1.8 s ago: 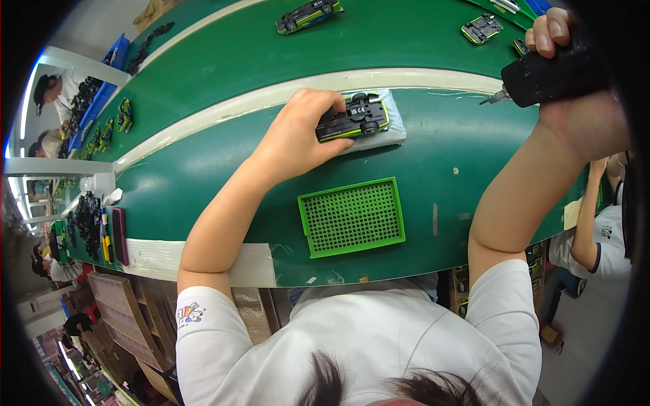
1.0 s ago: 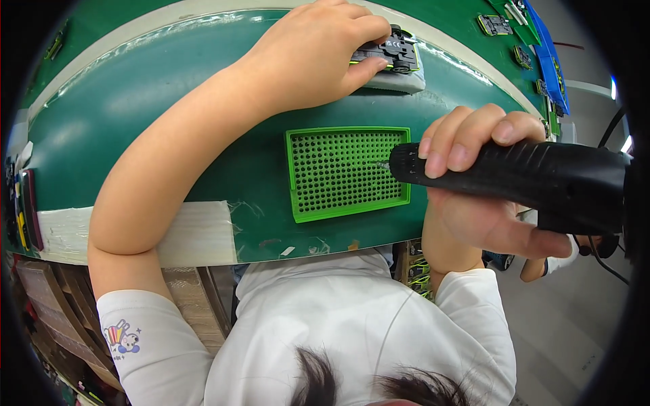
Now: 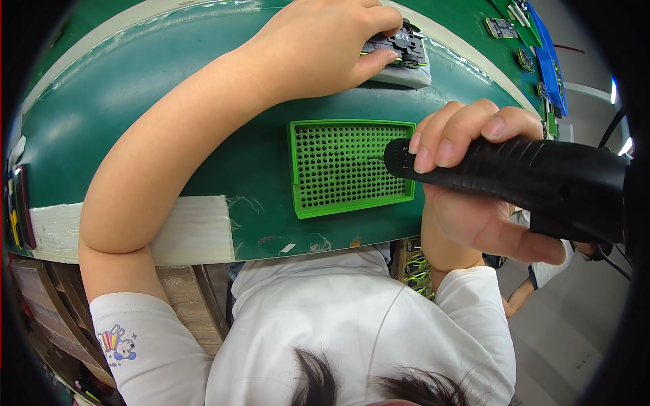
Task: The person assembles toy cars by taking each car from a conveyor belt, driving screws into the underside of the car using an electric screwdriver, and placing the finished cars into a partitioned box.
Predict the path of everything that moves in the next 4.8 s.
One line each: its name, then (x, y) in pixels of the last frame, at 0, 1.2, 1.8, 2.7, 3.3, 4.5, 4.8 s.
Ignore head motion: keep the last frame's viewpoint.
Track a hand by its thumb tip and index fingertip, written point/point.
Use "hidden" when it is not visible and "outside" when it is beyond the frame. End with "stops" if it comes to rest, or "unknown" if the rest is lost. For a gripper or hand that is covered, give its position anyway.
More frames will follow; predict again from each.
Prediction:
black electric screwdriver: (506, 171) (529, 32) (532, 35) (511, 164) (510, 172) outside outside
green and black toy car: (388, 46) (387, 43) (388, 46) (388, 43) (395, 47) (357, 40) (359, 43)
left hand: (386, 55)/(383, 31) (371, 62)/(379, 37) (367, 64)/(377, 36) (388, 55)/(383, 32) (386, 55)/(385, 34) (327, 69)/(317, 4) (329, 72)/(324, 13)
right hand: (541, 289)/(502, 124) (609, 149)/(540, 8) (596, 128)/(512, 5) (564, 291)/(512, 117) (547, 296)/(481, 125) unknown

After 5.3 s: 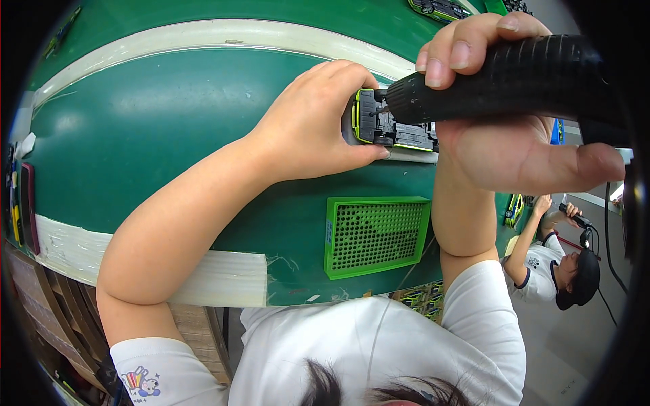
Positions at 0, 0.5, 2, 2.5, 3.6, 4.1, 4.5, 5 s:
black electric screwdriver: (498, 84) (508, 106) (595, 196) (583, 168) (605, 291) (551, 133) (580, 172) (602, 215)
green and black toy car: (394, 122) (396, 125) (209, 64) (114, 197) (361, 390) (104, 308) (137, 317) hidden
left hand: (368, 147)/(372, 84) (369, 145)/(377, 91) (207, 18)/(190, 9) (127, 223)/(95, 188) outside/(385, 343) (98, 317)/(92, 301) (125, 323)/(126, 332) (63, 308)/(60, 308)
right hand: (605, 248)/(530, 19) (598, 251)/(508, 54) unknown

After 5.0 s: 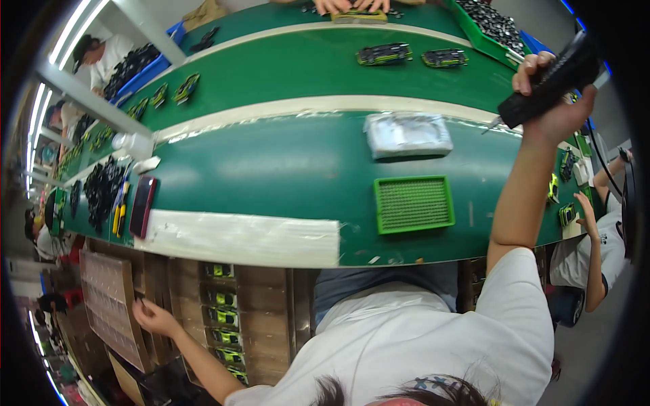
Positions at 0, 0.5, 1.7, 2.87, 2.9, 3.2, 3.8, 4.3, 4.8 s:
black electric screwdriver: (548, 86) (546, 74) (517, 119) (451, 167) (451, 167) (450, 166) (483, 123) (481, 86) (464, 80)
green and black toy car: (384, 54) (385, 52) (412, 125) (413, 131) (413, 131) (414, 131) (410, 128) (409, 127) (404, 124)
left hand: (144, 304)/(140, 305) (375, 67)/(370, 47) (405, 144)/(404, 122) (410, 139)/(409, 123) (411, 139)/(410, 123) (411, 139)/(410, 125) (405, 142)/(407, 124) (403, 145)/(405, 127) (399, 143)/(401, 124)
right hand: (590, 95)/(533, 57) (586, 89)/(537, 57) (587, 126)/(524, 75) (512, 222)/(429, 148) (512, 222)/(429, 148) (513, 219)/(427, 146) (561, 172)/(471, 90) (552, 126)/(473, 65) (536, 101)/(451, 59)

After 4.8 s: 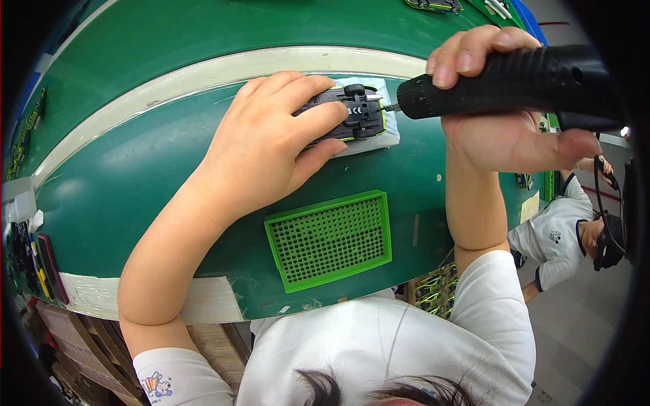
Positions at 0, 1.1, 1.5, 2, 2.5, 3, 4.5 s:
black electric screwdriver: (503, 84) (467, 245) (411, 279) (405, 277) (427, 285) (465, 216) (354, 19)
green and black toy car: (341, 114) (355, 131) (356, 133) (357, 126) (327, 122) (327, 122) (321, 124)
left hand: (328, 144)/(334, 113) (347, 144)/(349, 118) (350, 145)/(346, 122) (347, 138)/(346, 111) (252, 99)/(255, 71) (289, 161)/(279, 84) (298, 158)/(283, 99)
right hand: (599, 205)/(500, 34) (548, 360)/(510, 243) (501, 369)/(388, 262) (484, 365)/(371, 269) (487, 363)/(383, 268) (567, 357)/(522, 221) (582, 151)/(260, 7)

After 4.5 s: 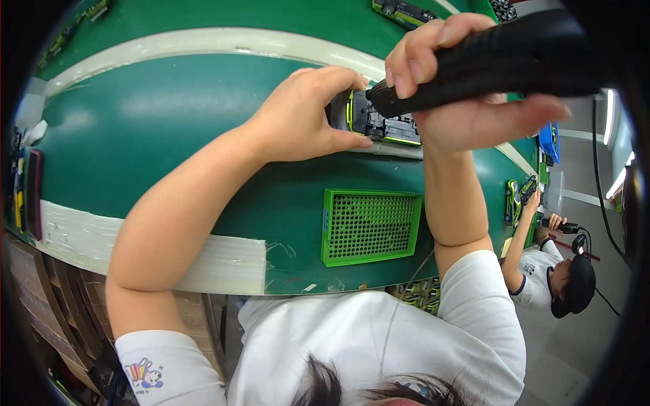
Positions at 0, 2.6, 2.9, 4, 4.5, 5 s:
black electric screwdriver: (482, 66) hidden (554, 166) (588, 221) (541, 167) (553, 174)
green and black toy car: (388, 120) (131, 348) hidden hidden hidden hidden
green and black toy car: hidden hidden hidden (422, 31) (409, 89) (391, 116)
left hand: (357, 142)/(360, 90) (125, 338)/(125, 348) (116, 304)/(117, 316) (408, 40)/(416, 19) (390, 113)/(404, 74) (372, 143)/(387, 106)

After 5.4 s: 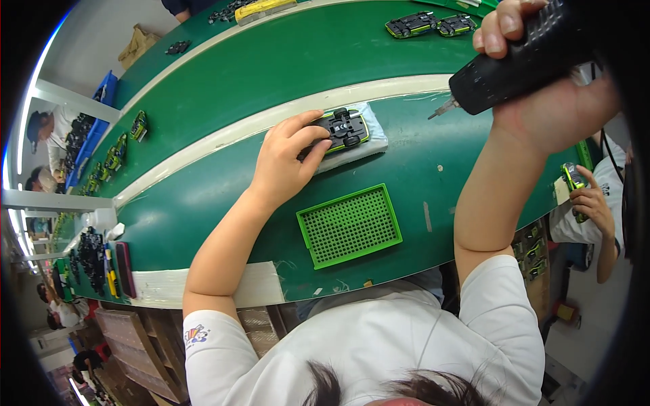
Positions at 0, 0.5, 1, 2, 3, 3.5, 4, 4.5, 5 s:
black electric screwdriver: (518, 63) (473, 50) (454, 59) (428, 71) (358, 89) (451, 154) (374, 216) stops
left hand: (324, 144)/(322, 136) (332, 150)/(345, 131) (336, 154)/(344, 130) (336, 159)/(324, 123) (329, 160)/(332, 132) (329, 149)/(332, 125) (334, 149)/(333, 126) (336, 148)/(335, 127) (337, 148)/(336, 130)

